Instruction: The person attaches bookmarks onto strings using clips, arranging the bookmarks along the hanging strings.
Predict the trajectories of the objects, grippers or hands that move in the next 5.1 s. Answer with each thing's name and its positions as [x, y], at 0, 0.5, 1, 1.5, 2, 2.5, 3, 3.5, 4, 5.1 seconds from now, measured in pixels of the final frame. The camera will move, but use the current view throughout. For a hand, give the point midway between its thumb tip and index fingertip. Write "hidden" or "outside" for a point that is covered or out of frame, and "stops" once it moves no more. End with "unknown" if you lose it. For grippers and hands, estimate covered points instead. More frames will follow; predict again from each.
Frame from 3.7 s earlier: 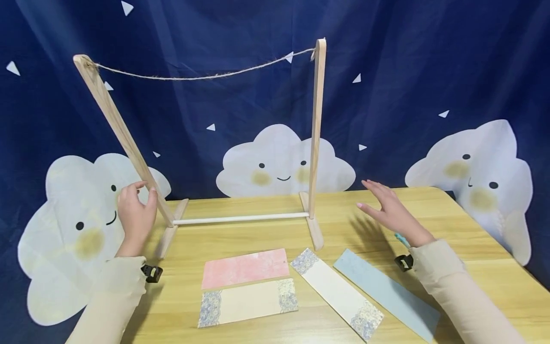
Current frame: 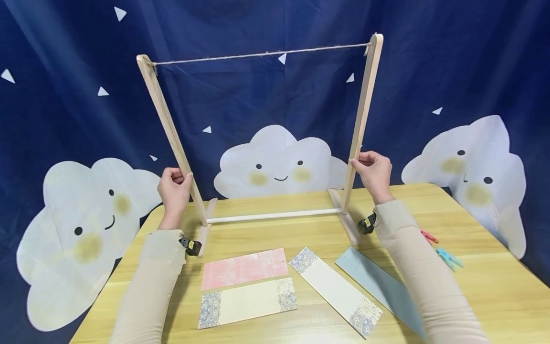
wooden rack with string: [274, 216] [287, 216] stops
left hand: [182, 173] [197, 171] [204, 171] [203, 171] [202, 181] [233, 216] [246, 240] [248, 250] [248, 259] [245, 259]
right hand: [353, 158] [367, 158] [374, 158] [374, 158] [393, 182] [418, 217] [433, 234] [433, 240] [427, 243] [435, 238]

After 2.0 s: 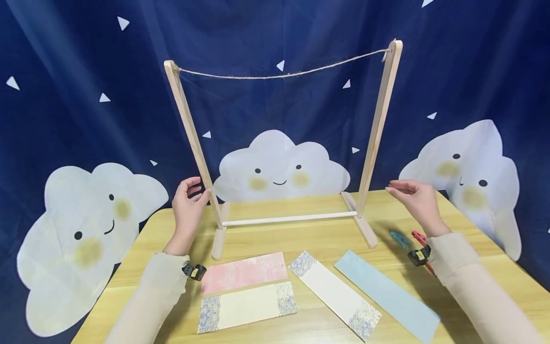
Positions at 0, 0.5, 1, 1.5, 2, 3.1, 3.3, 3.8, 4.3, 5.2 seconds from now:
pink bookmark: [244, 272] [244, 272] [244, 272] [244, 272] [246, 272] [243, 270] [243, 267] [242, 255] [243, 236] [240, 190]
red clothespin: [420, 239] [420, 239] [420, 239] [420, 239] [420, 239] [423, 234] [420, 227] [404, 223] [375, 207] [334, 170]
left hand: [202, 185] [232, 219] [245, 243] [247, 253] [248, 262] [245, 262] [243, 259] [240, 244] [236, 227] [228, 183]
right hand: [389, 185] [414, 219] [429, 236] [430, 242] [424, 245] [432, 240] [428, 234] [414, 219] [382, 206] [339, 168]

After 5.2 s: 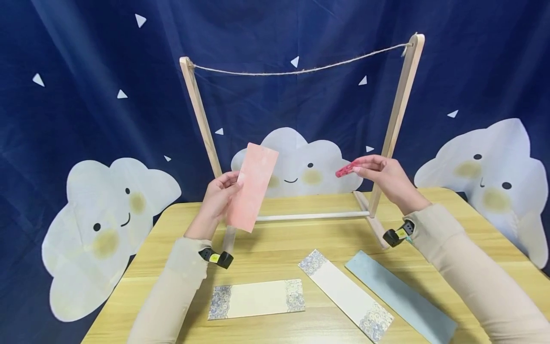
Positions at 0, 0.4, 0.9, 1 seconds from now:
pink bookmark: [252, 187] [249, 172] [245, 157] [246, 155]
red clothespin: [348, 169] [332, 143] [310, 109] [305, 104]
left hand: [240, 180] [235, 165] [232, 151] [233, 148]
right hand: [353, 167] [338, 140] [317, 107] [312, 102]

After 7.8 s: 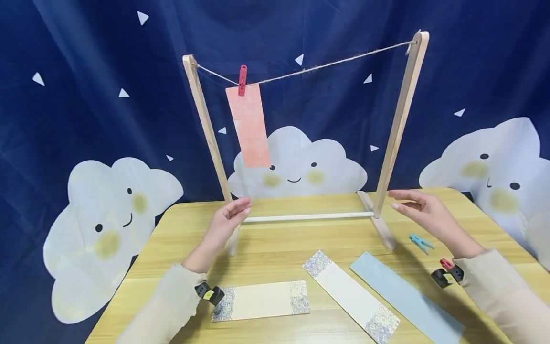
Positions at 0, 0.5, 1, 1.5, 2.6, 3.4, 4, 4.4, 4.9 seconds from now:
cream bookmark with patterned ends: [261, 301] [261, 301] [261, 301] [261, 301] [262, 301] [262, 300] [260, 299] [260, 295] [266, 280]
blue clothespin: [421, 244] [421, 244] [421, 244] [421, 244] [423, 242] [425, 239] [422, 234] [420, 223] [407, 215]
left hand: [247, 206] [250, 237] [260, 262] [263, 273] [266, 290] [264, 296] [261, 292] [261, 283] [264, 268]
right hand: [392, 200] [418, 222] [429, 237] [427, 242] [426, 249] [429, 246] [429, 236] [428, 223] [412, 211]

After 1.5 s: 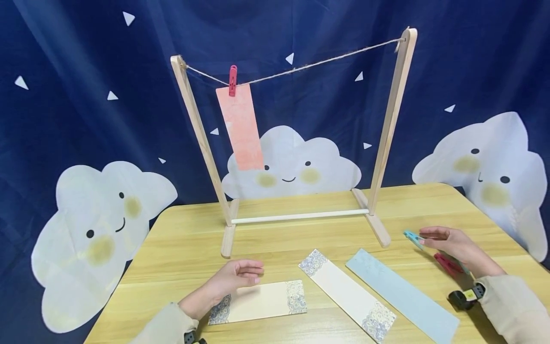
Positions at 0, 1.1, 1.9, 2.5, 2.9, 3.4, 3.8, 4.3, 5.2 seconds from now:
cream bookmark with patterned ends: [258, 301] [258, 302] [258, 301] [256, 300] [256, 296] [261, 281] [269, 262] [278, 228] [283, 182]
blue clothespin: [414, 239] [416, 238] [418, 235] [415, 230] [413, 220] [400, 212] [380, 209] [363, 206] [342, 159]
left hand: [259, 274] [262, 291] [261, 297] [257, 293] [257, 284] [259, 269] [264, 249] [267, 218] [269, 181]
right hand: [421, 237] [420, 245] [423, 242] [423, 231] [421, 219] [406, 208] [387, 203] [368, 195] [346, 152]

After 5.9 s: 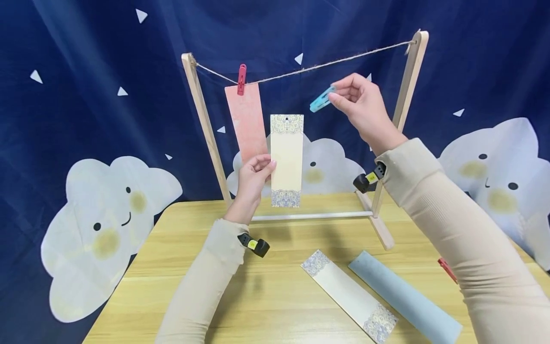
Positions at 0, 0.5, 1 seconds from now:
cream bookmark with patterned ends: [287, 161] [286, 151] [285, 149]
blue clothespin: [322, 99] [306, 78] [297, 65]
left hand: [273, 159] [272, 150] [271, 147]
right hand: [329, 92] [312, 69] [300, 54]

